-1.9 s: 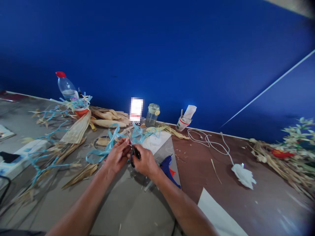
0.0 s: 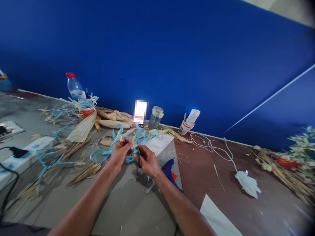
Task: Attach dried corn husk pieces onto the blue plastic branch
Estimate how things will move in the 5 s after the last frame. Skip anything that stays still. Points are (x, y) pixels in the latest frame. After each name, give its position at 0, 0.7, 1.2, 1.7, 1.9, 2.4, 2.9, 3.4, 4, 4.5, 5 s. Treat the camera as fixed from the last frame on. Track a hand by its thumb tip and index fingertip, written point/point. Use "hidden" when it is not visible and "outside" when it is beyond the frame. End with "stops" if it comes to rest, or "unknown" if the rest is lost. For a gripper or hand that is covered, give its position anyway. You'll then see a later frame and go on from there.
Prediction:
black-handled scissors: (138, 154) (143, 154) (149, 158) stops
small corn husk flower piece: (124, 140) (125, 140) (127, 141) (144, 148) (143, 150) (143, 151) (143, 149) (150, 144) (148, 142) (148, 144) (147, 148)
left hand: (135, 141)/(131, 143) (136, 142)/(133, 141) (141, 144)/(136, 144) (146, 149)/(142, 149) (144, 147)/(141, 147) (145, 149)/(141, 151) (146, 150)/(140, 152) (144, 149)/(144, 145) (141, 144)/(146, 141) (142, 148)/(139, 149) (145, 150)/(144, 150)
right hand: (135, 155)/(135, 149) (142, 156)/(144, 150) (145, 154)/(145, 155) (146, 143)/(145, 147) (144, 145)/(144, 149) (142, 146)/(143, 150) (142, 146)/(144, 151) (156, 138)/(156, 141) (154, 138)/(154, 142) (153, 139)/(153, 142) (151, 140)/(151, 143)

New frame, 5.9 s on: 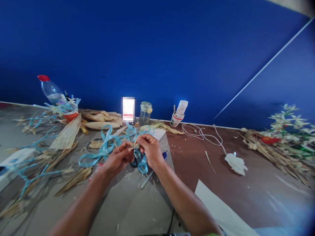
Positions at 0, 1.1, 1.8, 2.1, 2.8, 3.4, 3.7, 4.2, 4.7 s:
blue hot glue gun: (162, 159) (162, 159) (162, 159) (162, 159) (162, 159) (161, 164) (162, 162) (151, 151) (151, 148)
left hand: (132, 149)/(133, 148) (131, 148)/(129, 148) (131, 148)/(130, 149) (131, 148)/(130, 148) (130, 148)/(128, 148) (128, 147)/(126, 147) stops
right hand: (137, 138)/(138, 141) (135, 141)/(135, 142) (135, 140)/(136, 142) (136, 140)/(135, 142) (142, 134)/(141, 138) (161, 176)/(165, 168) (165, 168)/(164, 165) (160, 158)/(148, 160) (158, 153)/(148, 157)

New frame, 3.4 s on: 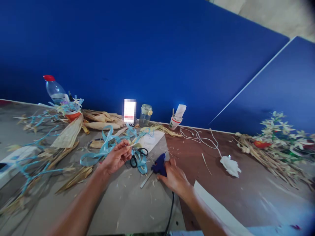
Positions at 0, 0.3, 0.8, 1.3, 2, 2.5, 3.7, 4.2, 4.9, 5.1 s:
blue hot glue gun: (160, 165) (161, 162) (154, 150) (153, 148) (152, 148) (152, 149) (152, 149) (152, 150) (152, 150) (155, 148)
right hand: (160, 176)/(164, 168) (164, 168)/(163, 165) (161, 156)/(150, 159) (159, 152)/(149, 156) (158, 152)/(148, 160) (156, 153)/(150, 163) (156, 154)/(151, 163) (156, 154)/(151, 165) (156, 155)/(149, 163) (160, 155)/(150, 159)

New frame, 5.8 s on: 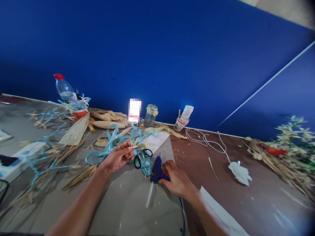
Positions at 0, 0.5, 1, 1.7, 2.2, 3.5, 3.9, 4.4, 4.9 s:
small corn husk flower piece: (134, 146) (137, 149) (137, 151) (138, 148) (138, 149) (136, 147) (134, 145) (138, 145) (142, 147)
left hand: (132, 148)/(130, 149) (135, 150)/(133, 152) (135, 151)/(135, 152) (136, 149)/(135, 150) (135, 150)/(134, 150) (135, 146)/(133, 146) (133, 146)/(132, 146) (136, 145)/(133, 145) (141, 150)/(139, 150)
right hand: (163, 178)/(162, 168) (138, 146)/(139, 149) (140, 146)/(140, 152) (142, 145)/(140, 151) (141, 145)/(138, 150) (137, 154)/(134, 148) (136, 154)/(133, 146) (144, 144)/(143, 143) (145, 144)/(146, 147)

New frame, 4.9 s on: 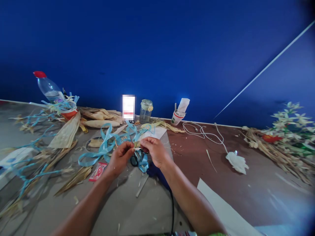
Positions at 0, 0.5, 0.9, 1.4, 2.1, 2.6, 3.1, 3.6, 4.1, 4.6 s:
small corn husk flower piece: (137, 146) (136, 148) (136, 149) (136, 149) (132, 144) (134, 142) (131, 142) (131, 144) (135, 143) (134, 144)
left hand: (136, 149)/(133, 149) (137, 150)/(134, 150) (136, 149)/(134, 149) (137, 150)/(134, 150) (132, 146)/(128, 145) (131, 146)/(127, 144) (131, 145)/(126, 142) (130, 144)/(127, 141) (133, 145)/(130, 145) (133, 145)/(130, 144)
right hand: (140, 142)/(141, 145) (137, 145)/(139, 147) (140, 140)/(139, 146) (136, 145)/(139, 147) (137, 144)/(137, 143) (142, 141)/(140, 140) (137, 146)/(134, 145) (135, 148)/(131, 145) (136, 145)/(137, 144) (136, 146)/(136, 146)

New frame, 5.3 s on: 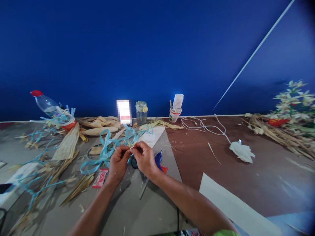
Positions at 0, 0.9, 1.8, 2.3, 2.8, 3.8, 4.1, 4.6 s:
black-handled scissors: (135, 159) (135, 159) (135, 159) (135, 158) (136, 157) (131, 147) (128, 154) (129, 159)
small corn husk flower piece: (130, 149) (120, 143) (123, 145) (124, 145) (123, 144) (120, 144) (122, 145) (125, 145)
left hand: (132, 150)/(129, 150) (122, 146)/(121, 147) (125, 148)/(125, 148) (127, 148)/(125, 149) (125, 147)/(125, 149) (124, 147)/(125, 145) (126, 148)/(127, 148) (126, 149)/(127, 150)
right hand: (132, 148)/(133, 150) (136, 146)/(135, 143) (135, 165)/(137, 146) (136, 162)/(138, 153) (139, 158)/(138, 154) (134, 148)/(133, 146) (125, 157)/(131, 153) (125, 161)/(124, 151)

